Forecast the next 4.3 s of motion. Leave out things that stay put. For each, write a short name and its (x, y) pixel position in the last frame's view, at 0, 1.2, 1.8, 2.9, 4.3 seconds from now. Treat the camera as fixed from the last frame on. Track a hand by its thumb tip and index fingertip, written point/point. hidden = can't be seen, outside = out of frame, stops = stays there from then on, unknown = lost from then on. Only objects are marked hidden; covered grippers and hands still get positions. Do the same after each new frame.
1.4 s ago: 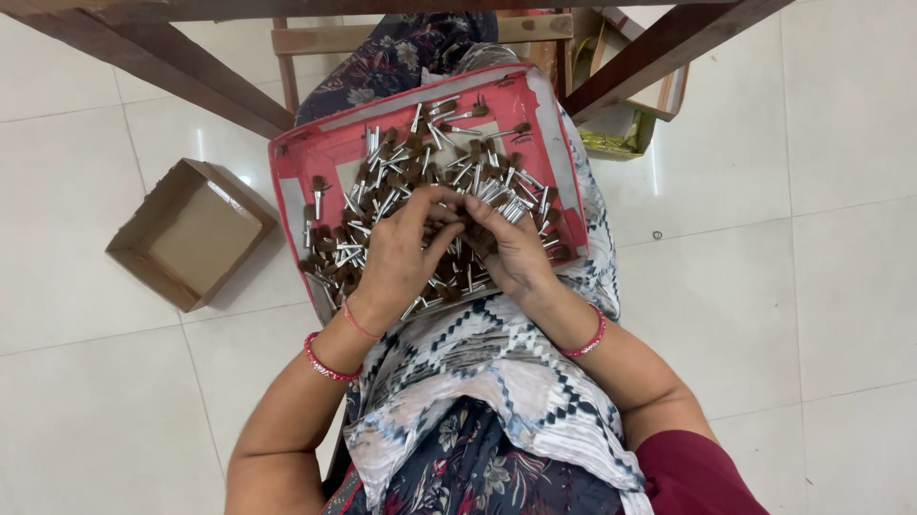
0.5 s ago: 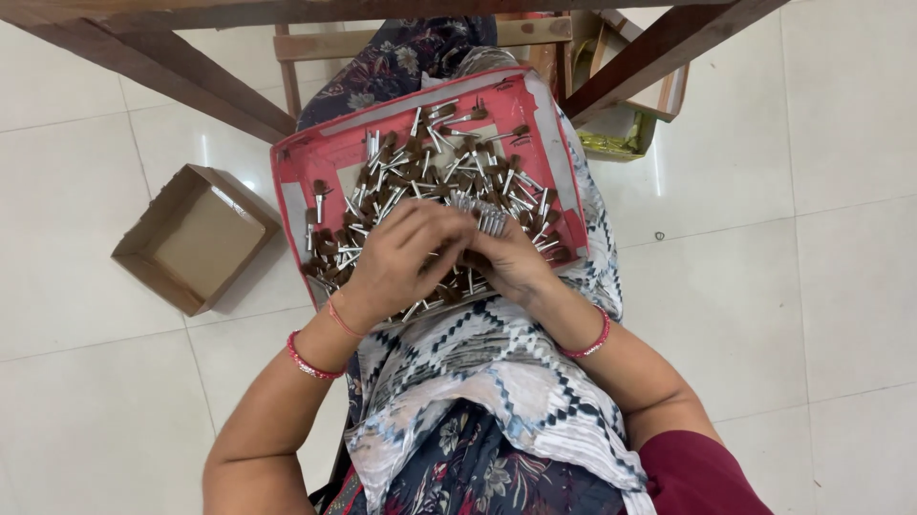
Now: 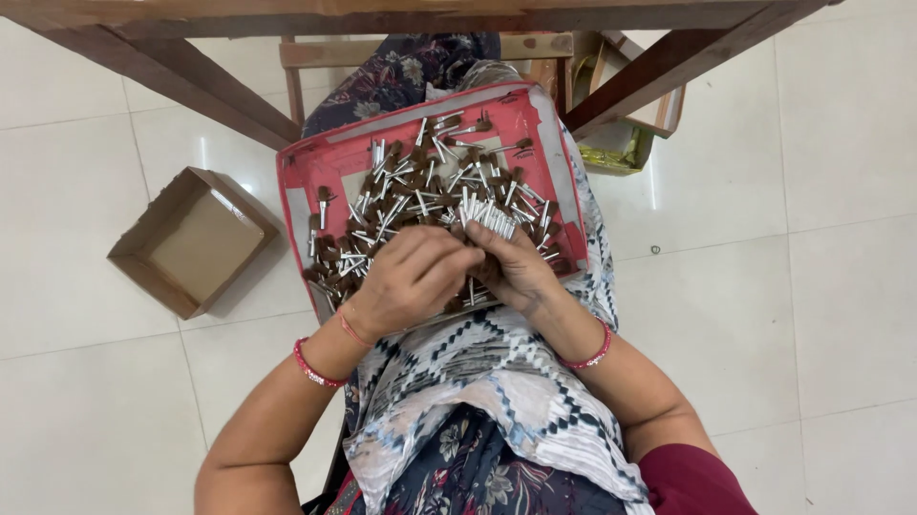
left hand: (460, 260)/(466, 241) (446, 263)/(460, 240) (423, 180)/(414, 159) (468, 275)/(447, 223) (447, 242)/(436, 199)
right hand: (482, 228)/(471, 223) (480, 226)/(468, 227) (472, 248)/(470, 236) (474, 240)/(466, 226) (468, 227)/(460, 218)

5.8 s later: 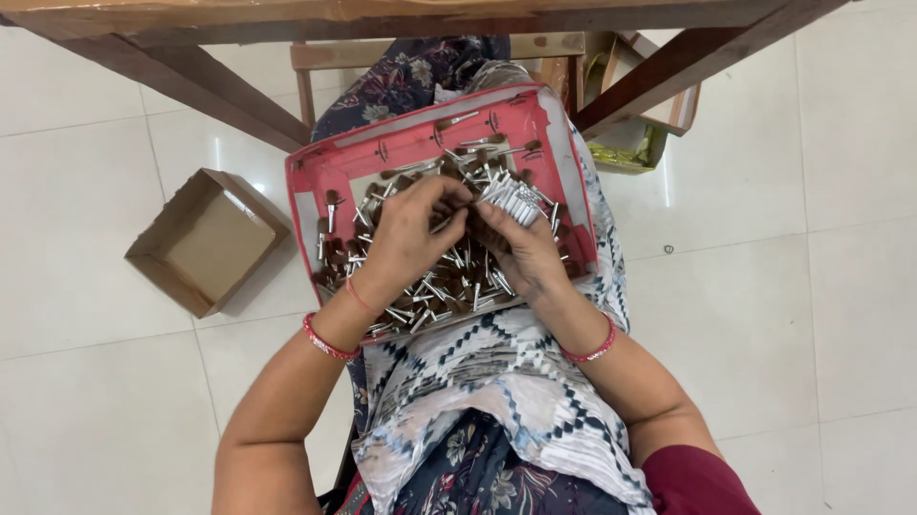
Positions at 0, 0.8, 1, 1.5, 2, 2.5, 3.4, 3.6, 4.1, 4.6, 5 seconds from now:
bundle of small silver-handled brushes: (507, 205) (515, 242) (528, 227) (536, 207) (546, 210) (552, 205) (560, 212) (556, 212) (534, 205) (522, 225) (532, 267)
left hand: (465, 218)/(463, 196) (501, 280)/(522, 210) (473, 173)/(474, 148) (484, 171)/(476, 159) (521, 229)/(542, 211) (501, 192)/(508, 171) (481, 185)/(490, 172) (488, 185)/(483, 172) (479, 193)/(479, 176) (524, 272)/(525, 178) (517, 295)/(559, 243)
right hand: (491, 211)/(491, 195) (487, 250)/(484, 224) (505, 243)/(498, 232) (516, 209)/(511, 199) (545, 201)/(528, 200) (529, 207)/(529, 192) (539, 219)/(542, 207) (535, 218)/(539, 203) (526, 205)/(518, 195) (502, 240)/(501, 218) (502, 284)/(490, 254)

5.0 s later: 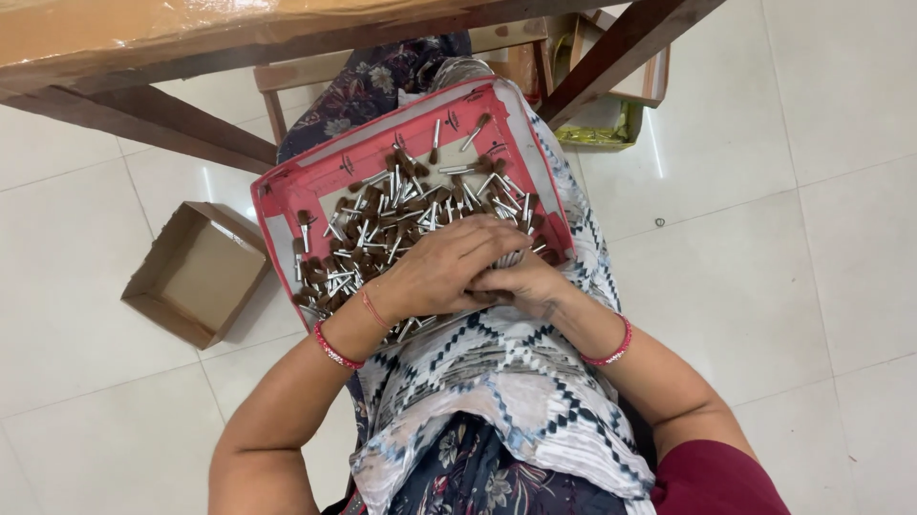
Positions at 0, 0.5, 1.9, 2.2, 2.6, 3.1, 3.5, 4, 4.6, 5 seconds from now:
bundle of small silver-handled brushes: (504, 260) (535, 196) (554, 221) (551, 208) (499, 201) (511, 182) (507, 177) (508, 177) (513, 211) (492, 254)
left hand: (491, 291)/(523, 235) (472, 178)/(469, 163) (485, 210)/(502, 186) (468, 194)/(473, 180) (424, 223)/(424, 209) (456, 276)/(433, 247) (448, 263)/(423, 237) (422, 242)/(415, 230) (471, 287)/(471, 204) (471, 289)/(479, 240)
right hand: (479, 281)/(465, 252) (513, 203)/(514, 184) (521, 245)/(526, 222) (522, 218)/(525, 197) (480, 210)/(477, 192) (494, 181)/(482, 179) (489, 171)/(483, 174) (498, 175)/(488, 169) (495, 231)/(483, 197) (486, 253)/(475, 217)

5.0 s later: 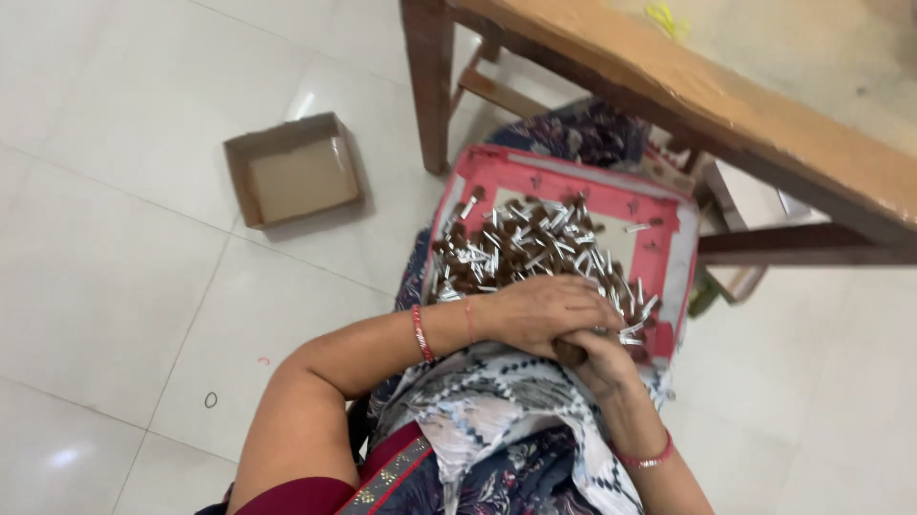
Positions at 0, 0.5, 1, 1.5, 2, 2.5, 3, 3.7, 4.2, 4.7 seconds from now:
bundle of small silver-handled brushes: (587, 340) (618, 303) (584, 283) (604, 297) (586, 284) (599, 280) (595, 297) (590, 277) (594, 275) (586, 274)
left hand: (569, 358)/(618, 329) (496, 197)/(496, 175) (539, 289)/(551, 276) (519, 264)/(524, 253) (568, 302)/(576, 241) (531, 255)/(542, 219) (474, 291)/(482, 271) (538, 278)/(554, 261) (563, 272)/(578, 260) (563, 256)/(571, 246)
right hand: (567, 334)/(573, 298) (590, 309)/(596, 285) (568, 287)/(558, 283) (584, 301)/(585, 289) (570, 292)/(566, 282) (576, 287)/(577, 266) (574, 300)/(581, 281) (566, 280)/(561, 272) (572, 280)/(578, 263) (564, 283)/(561, 262)

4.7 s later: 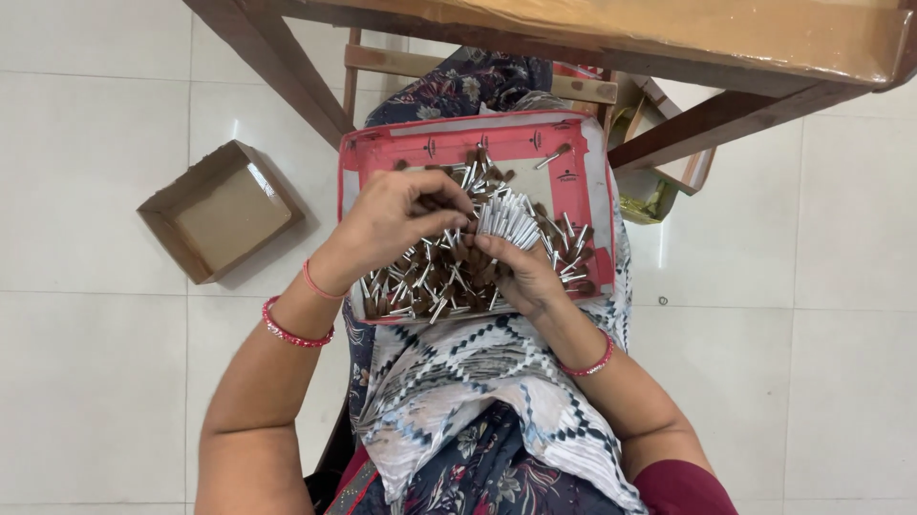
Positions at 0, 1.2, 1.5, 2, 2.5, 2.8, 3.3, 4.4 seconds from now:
bundle of small silver-handled brushes: (504, 226) (516, 259) (515, 255) (521, 276) (513, 289) (521, 269) (533, 238) (509, 226)
left hand: (460, 220)/(464, 207) (501, 299)/(537, 248) (507, 303)/(533, 238) (508, 314)/(545, 254) (502, 318)/(534, 273) (497, 320)/(510, 255) (352, 220)/(355, 201) (454, 249)/(453, 231)
right hand: (484, 243)/(478, 221) (481, 266)/(479, 241) (487, 270)/(480, 248) (490, 282)/(485, 264) (492, 299)/(485, 266) (502, 298)/(489, 263) (513, 250)/(515, 221) (486, 235)/(487, 217)

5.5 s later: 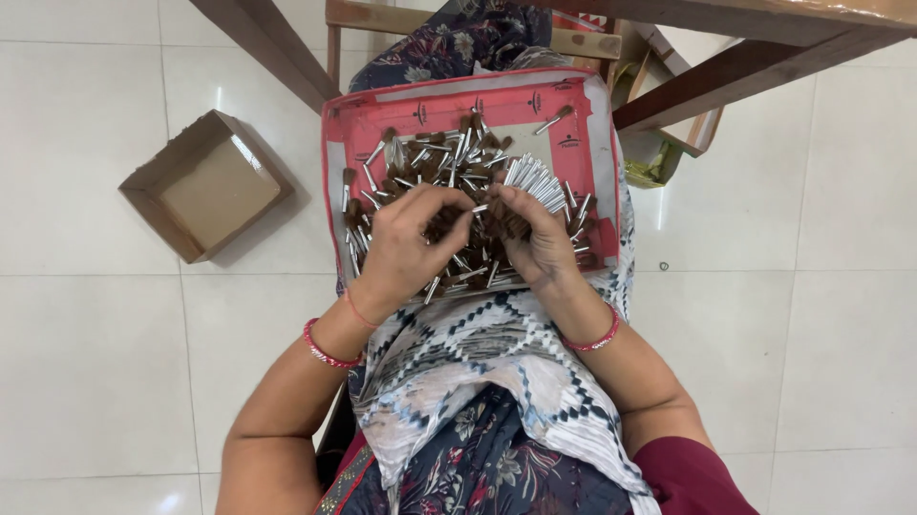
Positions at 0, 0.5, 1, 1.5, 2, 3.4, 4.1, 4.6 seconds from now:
bundle of small silver-handled brushes: (527, 190) (516, 197) (508, 234) (520, 211) (499, 198) (529, 191) (510, 178) (521, 180)
left hand: (469, 220)/(467, 203) (499, 248)/(497, 147) (494, 270)/(527, 210) (376, 157)/(365, 140) (448, 171)/(437, 160) (398, 201)/(421, 178) (475, 212)/(473, 198) (483, 213)/(482, 196)
right hand: (513, 195)/(502, 180) (497, 212)/(493, 187) (485, 245)/(480, 209) (498, 234)/(496, 211) (478, 216)/(477, 190) (511, 199)/(509, 188) (491, 188)/(490, 172) (503, 187)/(501, 170)

